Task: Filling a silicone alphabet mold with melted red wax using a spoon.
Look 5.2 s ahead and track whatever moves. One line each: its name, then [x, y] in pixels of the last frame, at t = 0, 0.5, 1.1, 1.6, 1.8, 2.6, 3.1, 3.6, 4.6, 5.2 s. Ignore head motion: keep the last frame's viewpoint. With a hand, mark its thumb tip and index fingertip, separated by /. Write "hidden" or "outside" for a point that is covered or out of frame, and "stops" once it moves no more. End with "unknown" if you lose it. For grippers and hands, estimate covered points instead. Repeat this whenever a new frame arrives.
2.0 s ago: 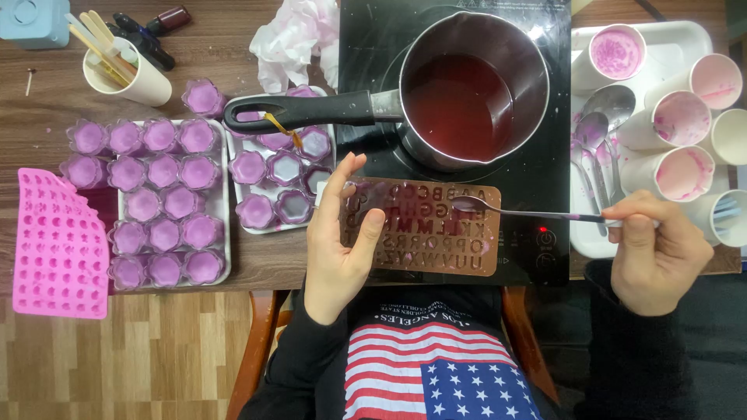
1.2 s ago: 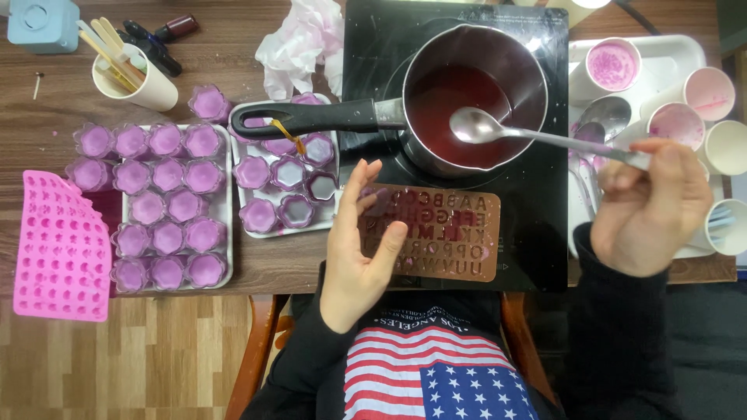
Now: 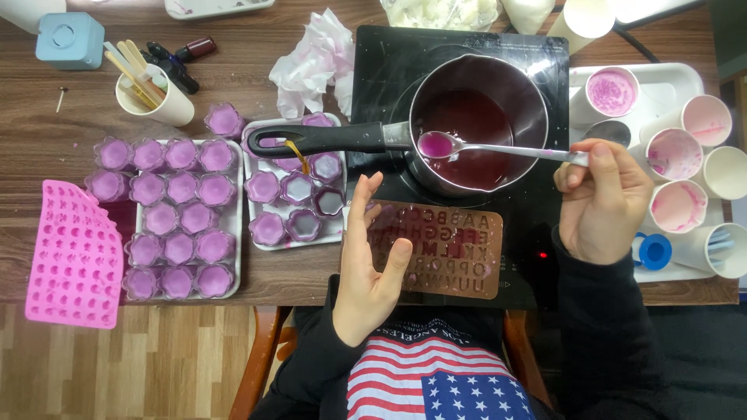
long-handled metal spoon: [504, 149] [521, 154] [542, 220] [531, 229] [530, 228] [536, 230] [538, 230] [533, 236] [532, 140] [497, 158]
right hand: [601, 147]/[578, 155] [625, 157]/[600, 166] [644, 223]/[622, 234] [616, 227]/[597, 232] [616, 226]/[595, 231] [626, 230]/[605, 235] [627, 232]/[607, 237] [620, 247]/[602, 247] [631, 150]/[603, 157] [567, 144]/[545, 154]

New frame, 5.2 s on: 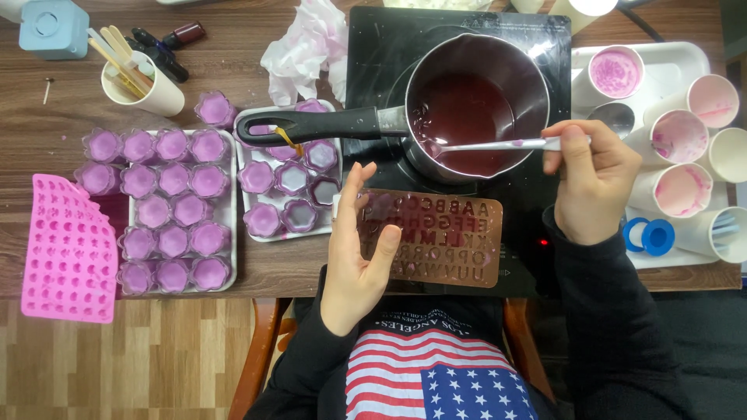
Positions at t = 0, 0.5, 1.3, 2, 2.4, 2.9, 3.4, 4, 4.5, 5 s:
long-handled metal spoon: [496, 145] [518, 133] [562, 193] [552, 222] [560, 224] [566, 228] [569, 226] [569, 224] [558, 232] [572, 136]
left hand: [397, 226]/[356, 165] [402, 229]/[359, 165] [418, 233]/[375, 167] stops
right hand: [570, 128]/[547, 139] [625, 130]/[599, 141] [679, 190]/[653, 210] [647, 220]/[623, 228] [657, 224]/[632, 232] [665, 228]/[642, 241] [674, 224]/[645, 235] [670, 227]/[647, 233] [657, 242]/[637, 241] [700, 146]/[665, 155]

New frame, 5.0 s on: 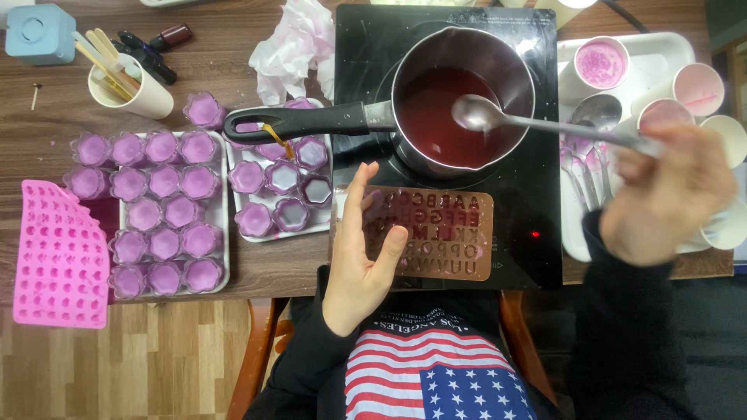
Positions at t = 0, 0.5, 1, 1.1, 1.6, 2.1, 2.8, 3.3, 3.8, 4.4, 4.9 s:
long-handled metal spoon: [556, 126] [488, 124] [492, 123] [499, 124] [515, 121] [564, 177] [547, 207] [549, 207] [555, 203] [531, 201] [525, 199]
left hand: [404, 229]/[363, 166] [401, 227]/[359, 163] [407, 231]/[357, 165] [410, 232]/[363, 166] [419, 232]/[369, 163] [422, 231]/[377, 164] [419, 228]/[376, 163] [417, 227]/[374, 162] [411, 227]/[369, 162] [387, 224]/[346, 164] [384, 226]/[342, 165]
right hand: [681, 131]/[647, 142] [552, 102]/[533, 117] [589, 108]/[567, 120] [598, 108]/[575, 121] [620, 115]/[594, 127] [683, 167]/[652, 186] [644, 199]/[620, 211] [646, 198]/[622, 212] [659, 200]/[634, 214] [633, 194]/[609, 208] [622, 189]/[599, 202]

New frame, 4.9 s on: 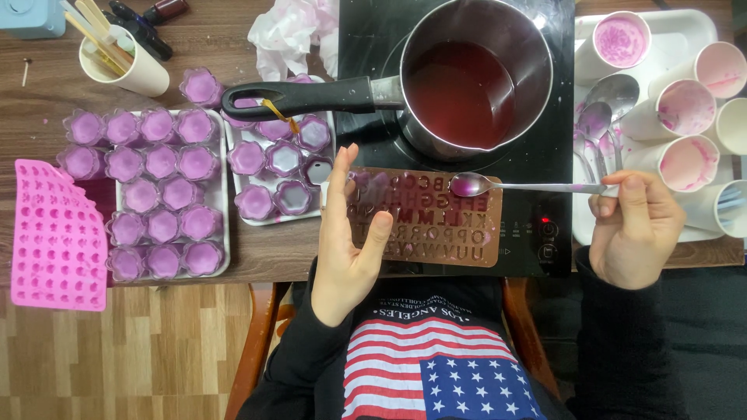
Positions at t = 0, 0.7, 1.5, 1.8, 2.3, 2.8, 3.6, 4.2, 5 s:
long-handled metal spoon: [533, 187] [536, 191] [562, 196] [558, 198] [553, 214] [547, 234] [551, 239] [530, 101] [508, 106]
right hand: [636, 177]/[610, 190] [637, 182]/[612, 194] [671, 193]/[644, 208] [663, 194]/[637, 209] [654, 204]/[633, 216] [643, 225]/[623, 235] [664, 251]/[642, 246] [636, 92]/[611, 106] [618, 93]/[591, 106]

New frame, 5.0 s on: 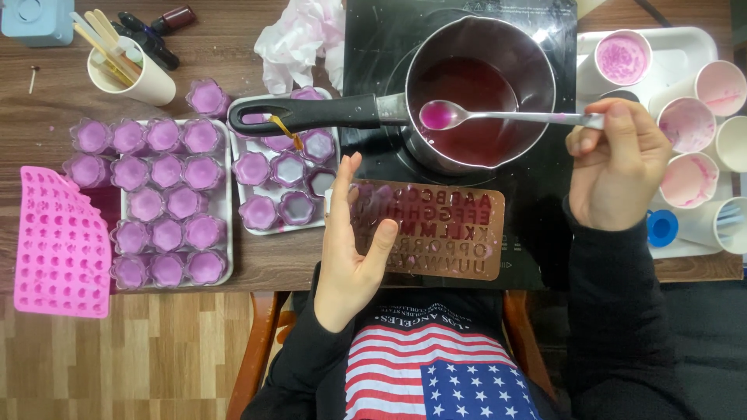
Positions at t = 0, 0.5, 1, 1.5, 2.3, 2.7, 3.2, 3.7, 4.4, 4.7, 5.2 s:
long-handled metal spoon: [512, 115] [520, 123] [546, 168] [548, 221] [551, 221] [562, 220] [566, 224] [572, 240] [590, 221] [610, 173] [533, 80]
left hand: [394, 221]/[346, 159] [416, 230]/[366, 161] [436, 240]/[384, 165] [434, 237]/[387, 163] [430, 231]/[385, 164] [428, 231]/[382, 162] [430, 231]/[385, 160] [426, 230]/[379, 160] [413, 228]/[365, 161] [409, 227]/[361, 160] [408, 230]/[358, 164]
right hand: [620, 106]/[593, 118] [633, 117]/[604, 129] [664, 167]/[638, 185] [653, 209]/[625, 219] [651, 207]/[626, 221] [665, 208]/[641, 225] [672, 212]/[647, 228] [680, 236]/[656, 242] [724, 215]/[689, 235] [741, 195]/[710, 205] [623, 89]/[600, 91]

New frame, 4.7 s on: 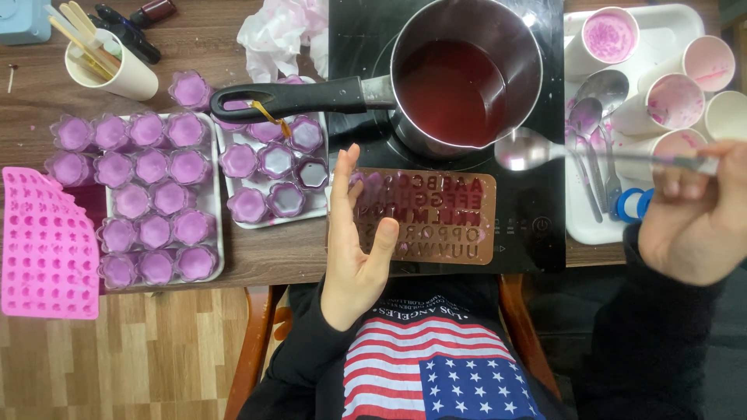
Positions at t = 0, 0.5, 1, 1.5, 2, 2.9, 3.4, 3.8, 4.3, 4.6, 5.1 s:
long-handled metal spoon: [601, 156] [517, 63] [480, 112] [516, 78] [498, 93] [537, 98] [553, 190] [548, 202] [545, 207] [538, 207] [515, 203]
left hand: [394, 218]/[344, 152] [393, 221]/[340, 156] [370, 218]/[312, 154] [349, 211]/[291, 152] [366, 212]/[308, 151] [386, 215]/[333, 150] [391, 213]/[343, 150] [393, 213]/[340, 146] [391, 212]/[339, 147] [390, 214]/[336, 148] [373, 213]/[317, 150]
right hand: [732, 173]/[702, 185] [608, 68]/[585, 71] [553, 81]/[533, 98] [611, 70]/[586, 85] [583, 89]/[567, 97] [645, 106]/[621, 118] [665, 174]/[636, 193] [657, 179]/[628, 194] [654, 187]/[623, 200] [642, 186]/[611, 200] [612, 176]/[586, 190]

